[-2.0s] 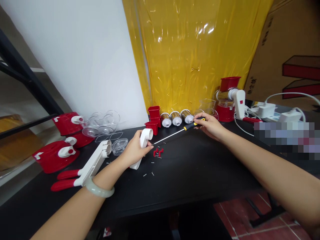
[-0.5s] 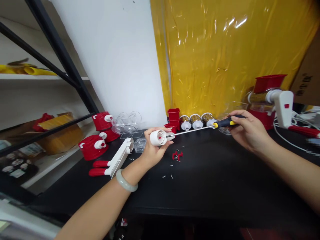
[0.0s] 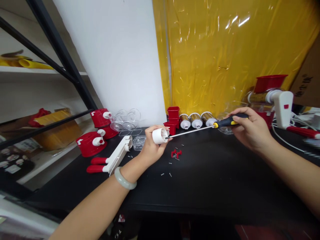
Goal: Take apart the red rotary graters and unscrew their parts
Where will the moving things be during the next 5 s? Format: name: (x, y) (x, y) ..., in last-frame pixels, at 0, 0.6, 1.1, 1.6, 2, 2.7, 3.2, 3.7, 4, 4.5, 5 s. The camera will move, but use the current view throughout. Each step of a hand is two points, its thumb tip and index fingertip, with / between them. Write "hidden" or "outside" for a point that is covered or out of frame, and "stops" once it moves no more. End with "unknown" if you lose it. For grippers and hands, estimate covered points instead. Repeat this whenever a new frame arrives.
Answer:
white crank handle with red grip: (159, 137) (160, 135) (161, 136) (159, 135) (158, 133) (152, 153) (147, 155) (160, 140) (153, 158) (154, 153) (146, 140)
black and yellow screwdriver: (209, 127) (212, 126) (215, 125) (211, 127) (208, 128) (203, 127) (200, 130) (202, 135) (200, 132) (200, 128) (210, 135)
left hand: (170, 140)/(160, 131) (170, 140)/(160, 129) (170, 141)/(161, 130) (164, 137)/(159, 128) (161, 139)/(156, 129) (157, 137)/(156, 131) (158, 142)/(157, 141) (161, 141)/(159, 138) (161, 143)/(159, 138) (161, 139)/(160, 131) (158, 135)/(145, 131)
right hand: (230, 118)/(234, 114) (235, 119)/(240, 112) (237, 118)/(245, 111) unknown

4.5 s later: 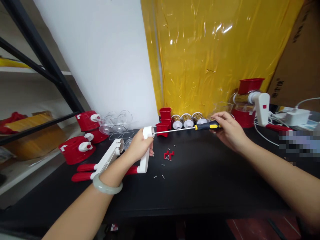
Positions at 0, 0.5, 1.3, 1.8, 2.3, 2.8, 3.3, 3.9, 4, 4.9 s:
white crank handle with red grip: (146, 155) (136, 143) (140, 140) (144, 137) (143, 156) (146, 164) (143, 158) (146, 167) (145, 165) (150, 143)
black and yellow screwdriver: (190, 129) (199, 135) (198, 133) (194, 131) (188, 131) (191, 134) (189, 133) (192, 139) (191, 137) (192, 141)
left hand: (152, 142)/(151, 133) (149, 137)/(135, 135) (150, 139)/(140, 130) (149, 140)/(147, 126) (152, 140)/(150, 130) (155, 145)/(155, 133) (154, 144)/(153, 134) (155, 145)/(155, 133) (153, 144)/(152, 132) (154, 145)/(155, 134)
right hand: (214, 115)/(212, 119) (237, 115)/(223, 125) (235, 116)/(220, 125) (224, 116)/(215, 128) (213, 122)/(212, 123) (206, 121)/(209, 131) (211, 121)/(208, 129) (203, 125)/(209, 141) (203, 124)/(208, 139) (203, 130)/(209, 143)

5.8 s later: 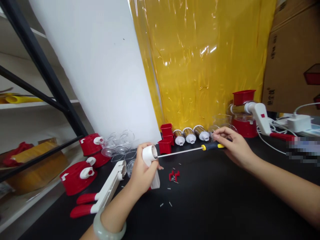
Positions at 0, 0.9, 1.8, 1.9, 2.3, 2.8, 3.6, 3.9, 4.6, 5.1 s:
white crank handle with red grip: (150, 160) (148, 155) (157, 160) (158, 162) (154, 162) (154, 182) (153, 180) (151, 181) (151, 183) (153, 182)
black and yellow screwdriver: (197, 149) (201, 150) (199, 151) (199, 154) (198, 152) (196, 147) (197, 148) (200, 146) (197, 149) (198, 146)
left hand: (156, 160)/(151, 147) (156, 160)/(149, 147) (160, 165)/(159, 151) (160, 167)/(160, 152) (160, 166)/(158, 153) (161, 162)/(157, 150) (159, 161)/(155, 149) (162, 165)/(160, 152) stops
right hand: (212, 135)/(213, 136) (226, 141)/(223, 145) (212, 136)/(212, 139) (210, 135)/(211, 148) (216, 137)/(216, 149) (213, 135)/(214, 133) (215, 136)/(218, 138) (216, 136)/(225, 134) (216, 138)/(218, 147) (216, 131)/(214, 135)

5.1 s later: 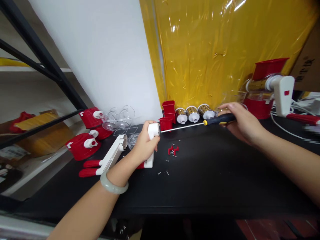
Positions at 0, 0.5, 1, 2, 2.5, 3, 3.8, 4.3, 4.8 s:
white crank handle with red grip: (150, 155) (148, 153) (149, 151) (138, 134) (140, 136) (143, 130) (145, 156) (147, 157) (148, 156)
black and yellow screwdriver: (200, 124) (198, 124) (199, 124) (201, 125) (201, 125) (200, 123) (194, 126) (194, 128) (193, 130)
left hand: (158, 139)/(156, 126) (155, 137)/(152, 125) (156, 136)/(152, 123) (153, 133)/(137, 129) (152, 133)/(139, 127) (150, 134)/(145, 120) (154, 139)/(155, 126) stops
right hand: (223, 106)/(220, 112) (222, 113)/(227, 121) unknown

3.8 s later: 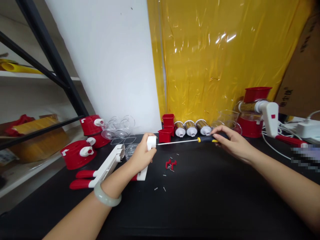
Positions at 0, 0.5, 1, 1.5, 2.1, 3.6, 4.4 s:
white crank handle with red grip: (144, 168) (146, 170) (147, 169) (146, 170) (146, 159) (147, 164) (147, 164)
black and yellow screwdriver: (193, 141) (193, 142) (192, 144) (192, 143) (187, 135) (186, 138) (186, 138)
right hand: (211, 135)/(212, 135) (210, 132)/(211, 142) (212, 130)/(209, 142) (209, 135)/(209, 137) (203, 124)/(207, 130) (202, 129)/(206, 131) (202, 133)/(206, 130)

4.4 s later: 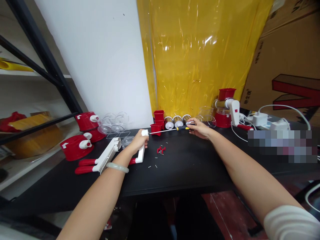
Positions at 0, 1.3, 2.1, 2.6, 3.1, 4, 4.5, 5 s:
right hand: (185, 125)/(188, 122) (185, 125)/(189, 120) (184, 121)/(186, 127) (185, 121)/(187, 125) (185, 122)/(188, 121) (188, 121)/(190, 118) (189, 118)/(190, 120) (188, 118)/(190, 122)

